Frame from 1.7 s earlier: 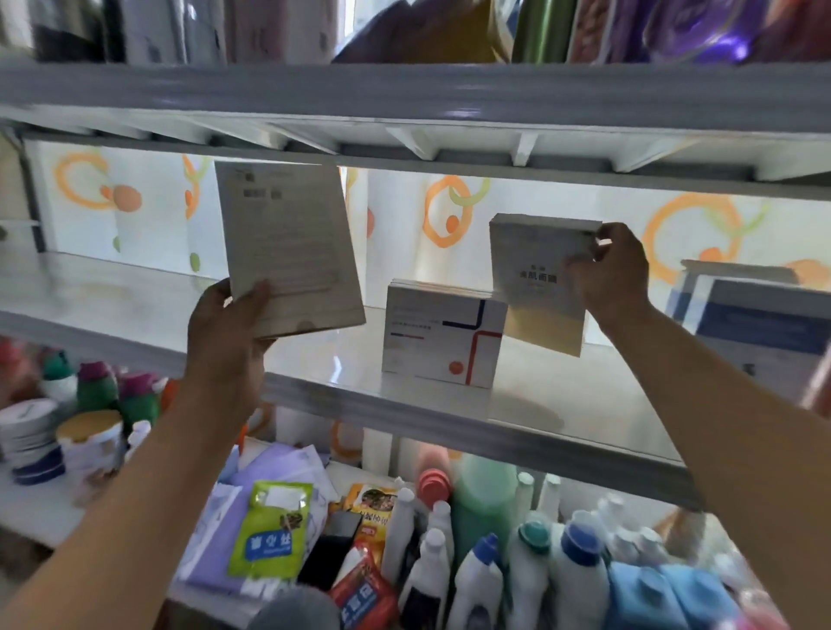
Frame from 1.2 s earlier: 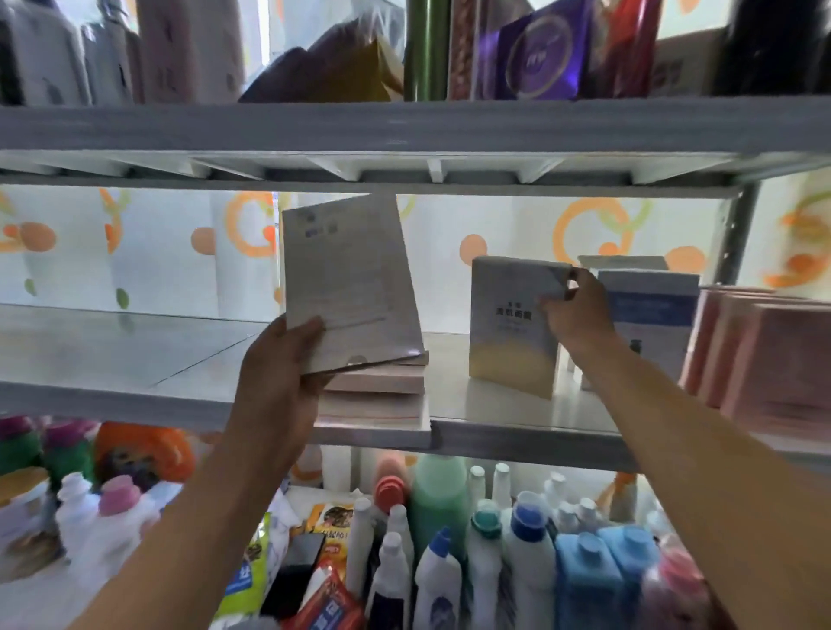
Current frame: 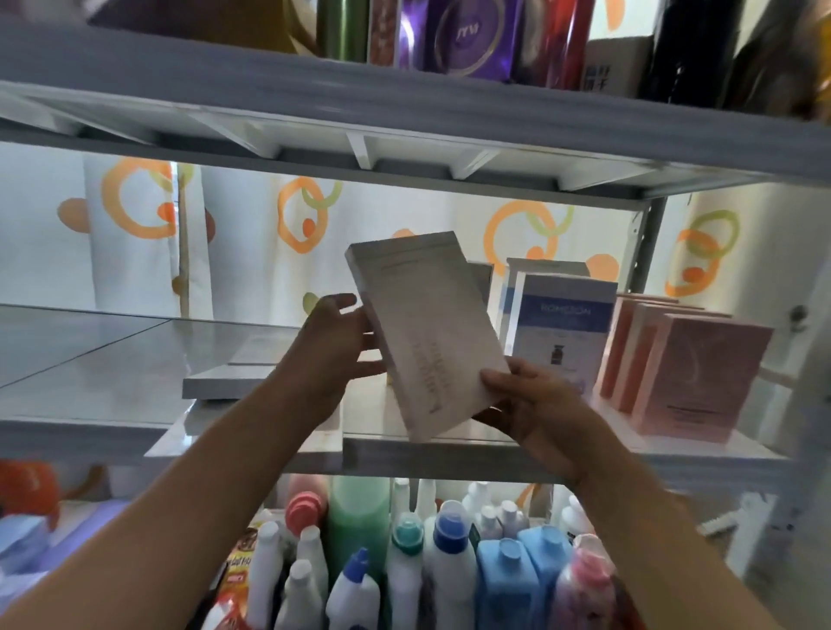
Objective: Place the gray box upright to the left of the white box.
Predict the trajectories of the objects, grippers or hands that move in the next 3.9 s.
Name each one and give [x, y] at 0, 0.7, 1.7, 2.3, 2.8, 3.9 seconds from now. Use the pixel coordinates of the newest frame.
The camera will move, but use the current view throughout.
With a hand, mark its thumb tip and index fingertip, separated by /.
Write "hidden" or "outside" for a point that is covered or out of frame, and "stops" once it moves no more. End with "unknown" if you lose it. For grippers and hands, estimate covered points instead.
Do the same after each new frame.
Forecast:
light gray Kangaroo Mommy box: [428, 333] [442, 346] [431, 344] [430, 337] stops
left hand: [382, 312]/[384, 304] [419, 254]/[431, 263] [426, 313]/[425, 292] [424, 345]/[412, 306] [438, 331]/[406, 285] [389, 295]/[348, 257]
right hand: [481, 379]/[469, 370] [456, 402]/[461, 387] [449, 382]/[461, 365] [444, 375]/[466, 351] [444, 375]/[467, 356] [484, 357]/[498, 353]

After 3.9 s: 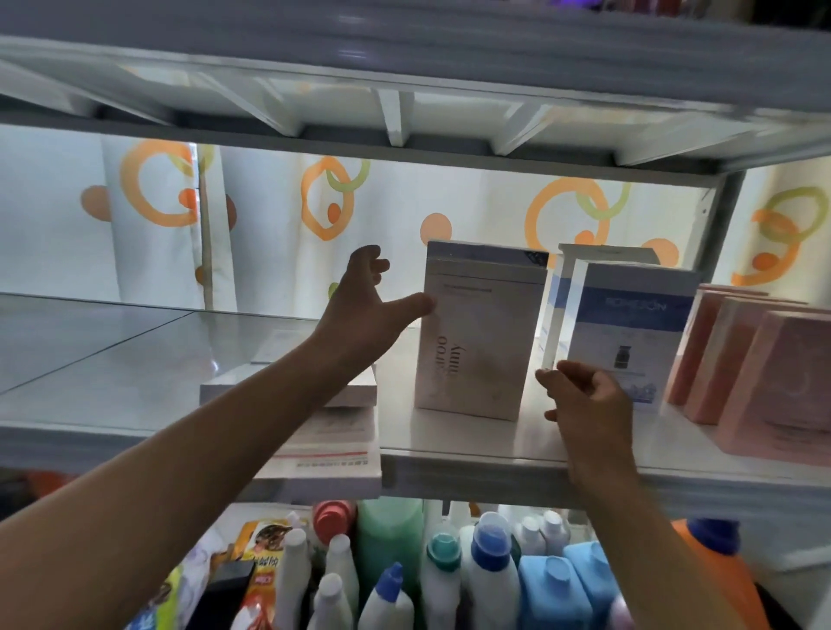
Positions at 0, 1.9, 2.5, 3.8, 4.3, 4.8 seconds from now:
white boxes with red and blue lines: [325, 429] [302, 367] [304, 363] [277, 333] [286, 336] [289, 337]
left hand: [433, 288]/[385, 244] [249, 366]/[260, 357] [243, 359]/[242, 335] [208, 259]/[239, 294] [227, 276]/[263, 299] [237, 281]/[233, 295]
right hand: [543, 361]/[557, 356] [336, 373]/[325, 327] [336, 381]/[329, 329] [295, 320]/[316, 301] [305, 322]/[328, 311] [307, 323]/[319, 321]

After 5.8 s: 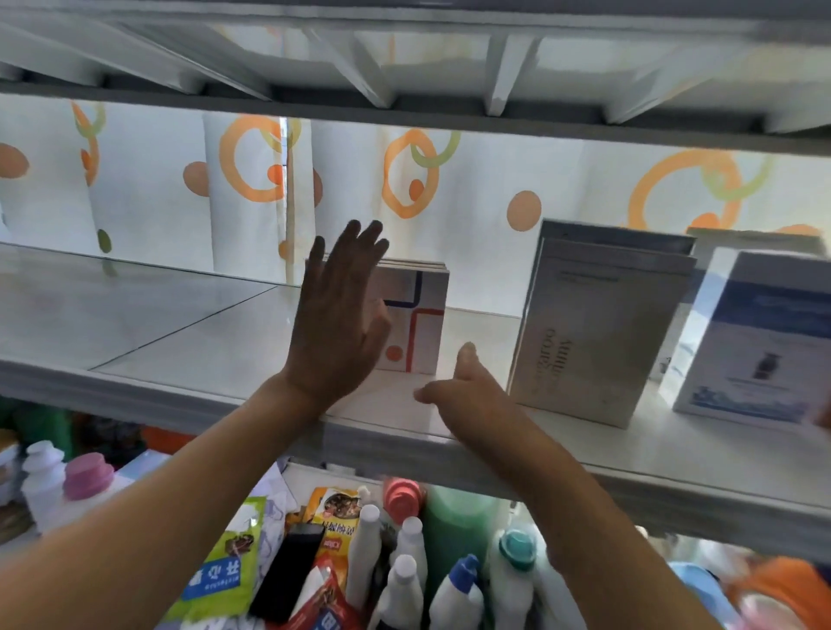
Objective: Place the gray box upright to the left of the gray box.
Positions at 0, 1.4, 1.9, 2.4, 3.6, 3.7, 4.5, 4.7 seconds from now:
light gray Kangaroo Mommy box: [597, 333] [597, 333] [603, 317] [611, 298] [538, 349] [536, 349] [587, 348] [577, 340]
gray and yellow face mask box: [615, 236] [615, 236] [615, 236] hidden [529, 301] [526, 300] [561, 245] [553, 238]
left hand: [386, 297]/[386, 238] [757, 379]/[627, 311] unknown
right hand: [414, 388]/[457, 338] [798, 415]/[818, 377] [682, 446]/[691, 334] [625, 301]/[618, 274] [562, 330]/[580, 345] [561, 329]/[579, 352] [601, 357]/[626, 317] [592, 363]/[619, 324]

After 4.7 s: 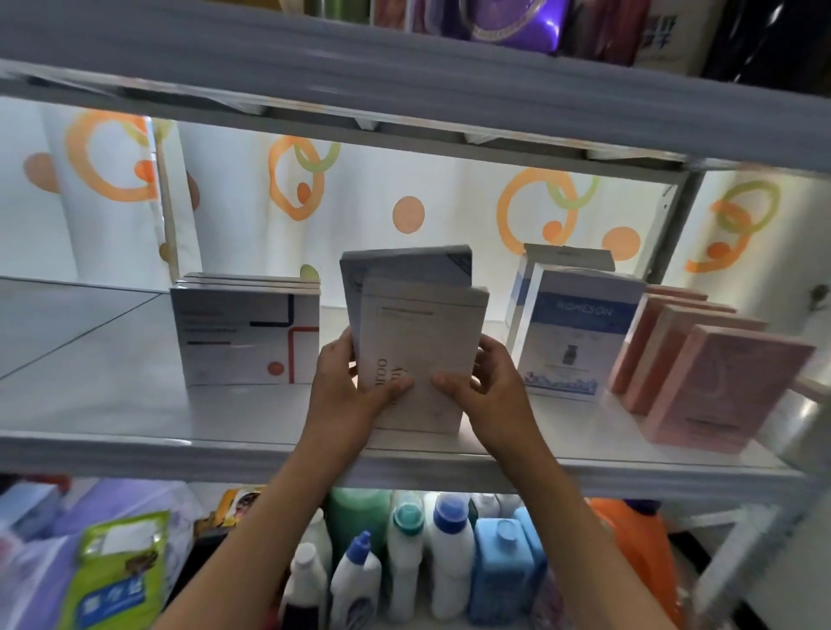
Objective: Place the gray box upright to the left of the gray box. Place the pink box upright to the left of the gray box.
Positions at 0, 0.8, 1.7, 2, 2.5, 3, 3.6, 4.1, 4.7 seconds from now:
gray and yellow face mask box: [405, 266] [421, 270] [423, 270] [420, 278] stops
bunch of pink boxes: [712, 379] [712, 379] [712, 379] [712, 379] [713, 382] [682, 385] [667, 385] [660, 380] [666, 395]
left hand: [411, 376]/[376, 329] [384, 366]/[385, 353] [361, 365]/[342, 345] [465, 428]/[480, 431] [753, 347]/[761, 328] [756, 284]/[754, 287] [725, 297]/[686, 309] [791, 325]/[691, 355] [779, 375]/[688, 381]
right hand: [435, 373]/[460, 336] [432, 381]/[439, 368] [457, 366]/[477, 351] [598, 389]/[591, 373] [742, 426]/[775, 408] [744, 407]/[790, 398] [679, 408]/[776, 396] [662, 406]/[768, 389] [655, 406]/[734, 399]

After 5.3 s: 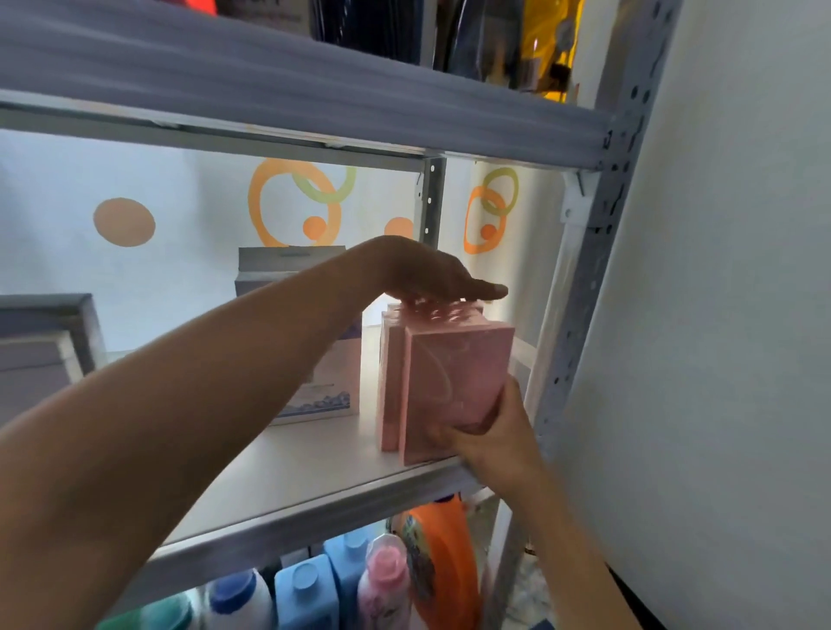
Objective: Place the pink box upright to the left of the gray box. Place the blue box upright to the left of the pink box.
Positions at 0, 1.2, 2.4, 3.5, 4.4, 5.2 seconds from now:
bunch of pink boxes: [448, 386] [446, 380] [444, 372] [465, 371] [423, 387] [423, 387]
left hand: [509, 292]/[467, 319] [452, 364]/[419, 282] [451, 418]/[404, 363] [474, 405]/[427, 360] [359, 348]/[259, 292] [325, 349]/[219, 313]
right hand: [420, 427]/[478, 361] [438, 381]/[436, 365] [471, 351]/[442, 356] [481, 424]/[496, 405] [396, 257]/[382, 239] [260, 253]/[296, 268]

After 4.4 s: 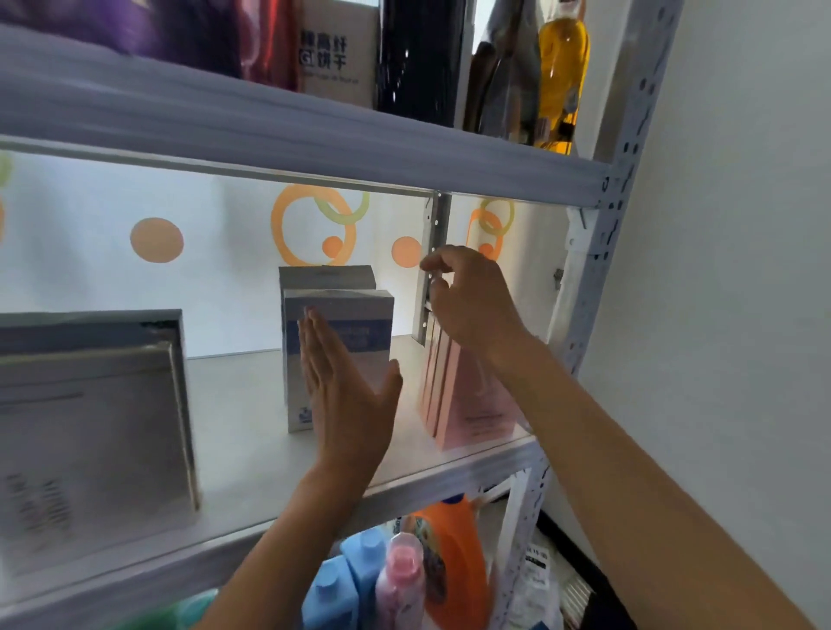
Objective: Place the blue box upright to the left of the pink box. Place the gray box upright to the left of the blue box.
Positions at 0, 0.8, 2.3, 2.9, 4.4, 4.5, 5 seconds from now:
blue and white Romeson boxes: [340, 353] [340, 352] [344, 358] [358, 376] [377, 385] stops
left hand: [398, 357]/[316, 309] [360, 359]/[265, 326] [355, 370]/[304, 349] [368, 387]/[320, 370] [363, 425]/[299, 381] [356, 444]/[299, 393] [113, 531]/[81, 467]
right hand: [433, 279]/[419, 263] [303, 273]/[329, 286] [314, 271]/[348, 291] [320, 284]/[362, 290] [366, 263]/[384, 283] [341, 260]/[355, 274] [99, 268]/[133, 298]

